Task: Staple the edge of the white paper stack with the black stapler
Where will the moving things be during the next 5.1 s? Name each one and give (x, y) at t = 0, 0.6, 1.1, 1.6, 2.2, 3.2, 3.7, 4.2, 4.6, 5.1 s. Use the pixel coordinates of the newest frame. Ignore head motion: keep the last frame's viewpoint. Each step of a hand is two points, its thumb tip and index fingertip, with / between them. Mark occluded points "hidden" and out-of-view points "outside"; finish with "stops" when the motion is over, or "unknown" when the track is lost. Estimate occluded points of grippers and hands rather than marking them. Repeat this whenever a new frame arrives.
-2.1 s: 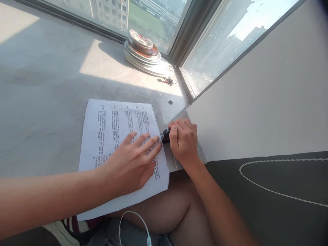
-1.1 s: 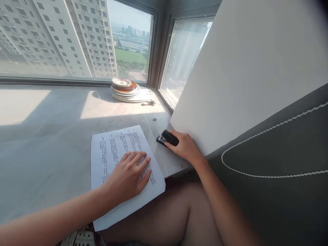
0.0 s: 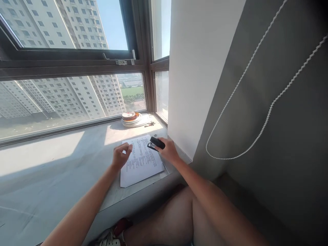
black stapler: (157, 144) (164, 157) (167, 154) (152, 156) (97, 168) (145, 162) (145, 161) (143, 165) (147, 165) (146, 164)
white printed paper stack: (140, 160) (159, 161) (161, 161) (147, 162) (91, 179) (136, 169) (138, 168) stops
left hand: (133, 147)/(132, 155) (134, 146)/(134, 147) (157, 139)/(157, 136) (146, 141)/(146, 138) (99, 152)/(100, 148) (105, 156)/(109, 151) (122, 147)/(126, 146) (139, 151)/(141, 148) (134, 148)/(135, 148) (128, 142)/(131, 144)
right hand: (154, 148)/(154, 141) (166, 161)/(163, 156) (166, 161)/(166, 154) (152, 161)/(152, 154) (98, 176)/(102, 167) (145, 168)/(145, 162) (145, 167)/(146, 161) (141, 171)/(140, 163) (153, 162)/(149, 160) (153, 165)/(150, 158)

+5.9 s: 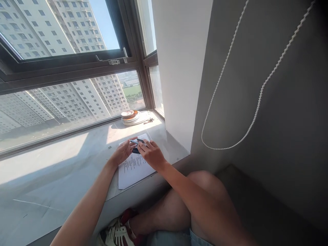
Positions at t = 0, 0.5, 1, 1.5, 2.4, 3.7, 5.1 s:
black stapler: (139, 146) (143, 146) (139, 160) (142, 161) (142, 161) (148, 151) (148, 149)
small strip of staples: hidden hidden (125, 140) (132, 141) hidden (165, 134) (165, 134)
left hand: (130, 139)/(138, 138) (132, 142)/(132, 139) (127, 138)/(129, 135) (132, 141)/(132, 138) (112, 148)/(114, 147) (140, 153)/(140, 151) (141, 153)/(140, 151)
right hand: (143, 150)/(135, 147) (148, 148)/(142, 145) (137, 162)/(138, 157) (132, 143)/(130, 143) (167, 136)/(162, 136) (149, 154)/(150, 151) (150, 152)/(151, 149)

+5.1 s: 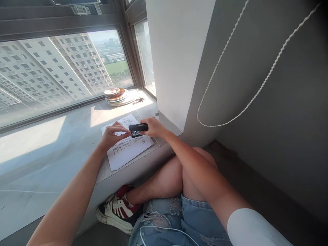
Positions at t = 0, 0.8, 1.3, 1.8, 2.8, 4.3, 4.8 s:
black stapler: (139, 130) (136, 136) (155, 118) (156, 129) (151, 130) (148, 132) (147, 133)
white printed paper stack: (126, 142) (126, 142) (125, 140) (123, 145) (125, 146) (124, 152) (124, 153)
left hand: (131, 135)/(130, 133) (133, 138)/(129, 131) (139, 135)/(137, 135) (138, 158)/(145, 143) (152, 155)/(153, 139) (153, 157)/(150, 144) (152, 156)/(150, 144)
right hand: (141, 133)/(142, 130) (138, 139)/(139, 136) (153, 121)/(150, 117) (158, 130)/(154, 129) (144, 130)/(149, 132) (145, 123)/(149, 132) (145, 123)/(149, 133)

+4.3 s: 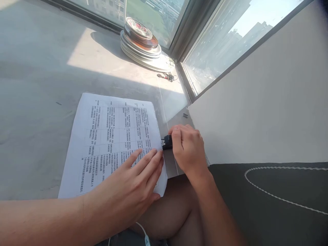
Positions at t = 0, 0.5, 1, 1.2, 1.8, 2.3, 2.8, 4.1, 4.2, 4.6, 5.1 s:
black stapler: (169, 142) (168, 142) (166, 143) (163, 143) (175, 138) (176, 139) (175, 139) (184, 140) (183, 140) (181, 142) (180, 139)
white printed paper stack: (114, 152) (114, 152) (114, 152) (114, 152) (112, 155) (112, 153) (113, 152) (124, 150) (124, 150) (129, 146) (127, 143)
left hand: (162, 192)/(164, 163) (162, 190)/(163, 163) (161, 190)/(163, 163) (161, 190)/(163, 163) (160, 189)/(163, 163) (156, 172)/(160, 156) (153, 170)/(160, 155) (154, 165)/(162, 154) (154, 162)/(160, 153) (162, 142)/(165, 140) (183, 115)/(183, 116)
right hand: (176, 127)/(170, 142) (175, 127)/(169, 143) (171, 129)/(170, 144) (169, 129)/(167, 141) (187, 126)/(181, 140) (187, 124)/(183, 141) (186, 125)/(181, 141) (182, 145)/(180, 135) (184, 144)/(181, 137) (181, 148)/(180, 146) (180, 146)/(178, 142)

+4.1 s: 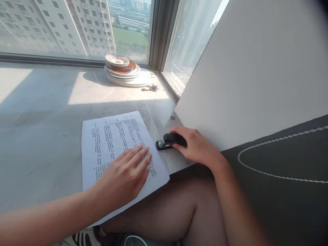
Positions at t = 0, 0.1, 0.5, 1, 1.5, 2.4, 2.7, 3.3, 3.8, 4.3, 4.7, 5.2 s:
black stapler: (172, 141) (172, 141) (170, 143) (169, 141) (170, 137) (152, 136) (152, 135) (149, 133) (148, 132) (145, 134) stops
white printed paper stack: (120, 161) (120, 160) (123, 156) (121, 152) stops
left hand: (147, 168)/(154, 158) (147, 166)/(153, 157) (150, 147)/(154, 145) (171, 118)/(172, 119) (95, 99)/(97, 105) (87, 109)/(92, 117) (83, 109)/(90, 116) (83, 111)/(91, 117) (86, 109)/(96, 114) (50, 148)/(62, 148) (17, 186)/(39, 175) (24, 184)/(43, 176)
right hand: (172, 145)/(168, 137) (174, 144)/(170, 138) (172, 149)/(171, 147) (171, 147)/(168, 143) (169, 142)/(167, 137) (151, 141)/(153, 137) (149, 139)/(153, 135) (146, 137)/(152, 133) (146, 136)/(151, 133) (145, 136)/(148, 129) stops

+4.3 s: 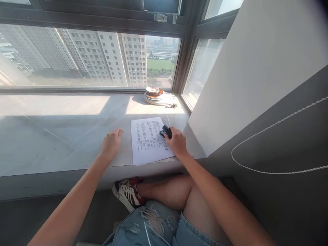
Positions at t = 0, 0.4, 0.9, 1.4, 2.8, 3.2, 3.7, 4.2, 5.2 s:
black stapler: (166, 133) (165, 132) (166, 132) (166, 132) (167, 133) (167, 133) (167, 133) (145, 134) (140, 141)
white printed paper stack: (151, 140) (151, 140) (151, 140) (151, 140) (151, 140) (151, 140) (151, 140) (139, 140) (141, 141)
left hand: (121, 132)/(124, 134) (110, 145)/(114, 144) (112, 145)/(115, 145) (112, 145)/(116, 145) (112, 144)/(116, 144) (113, 144)/(115, 144) (121, 141)/(123, 142) (122, 135)/(125, 136) (114, 131)/(118, 130)
right hand: (166, 133)/(168, 130) (166, 133)/(167, 131) (166, 134)/(168, 131) (166, 134)/(168, 132) (167, 135)/(169, 131) (166, 134)/(168, 132) (165, 134)/(168, 131) (144, 135)/(146, 132) (151, 132)/(148, 137)

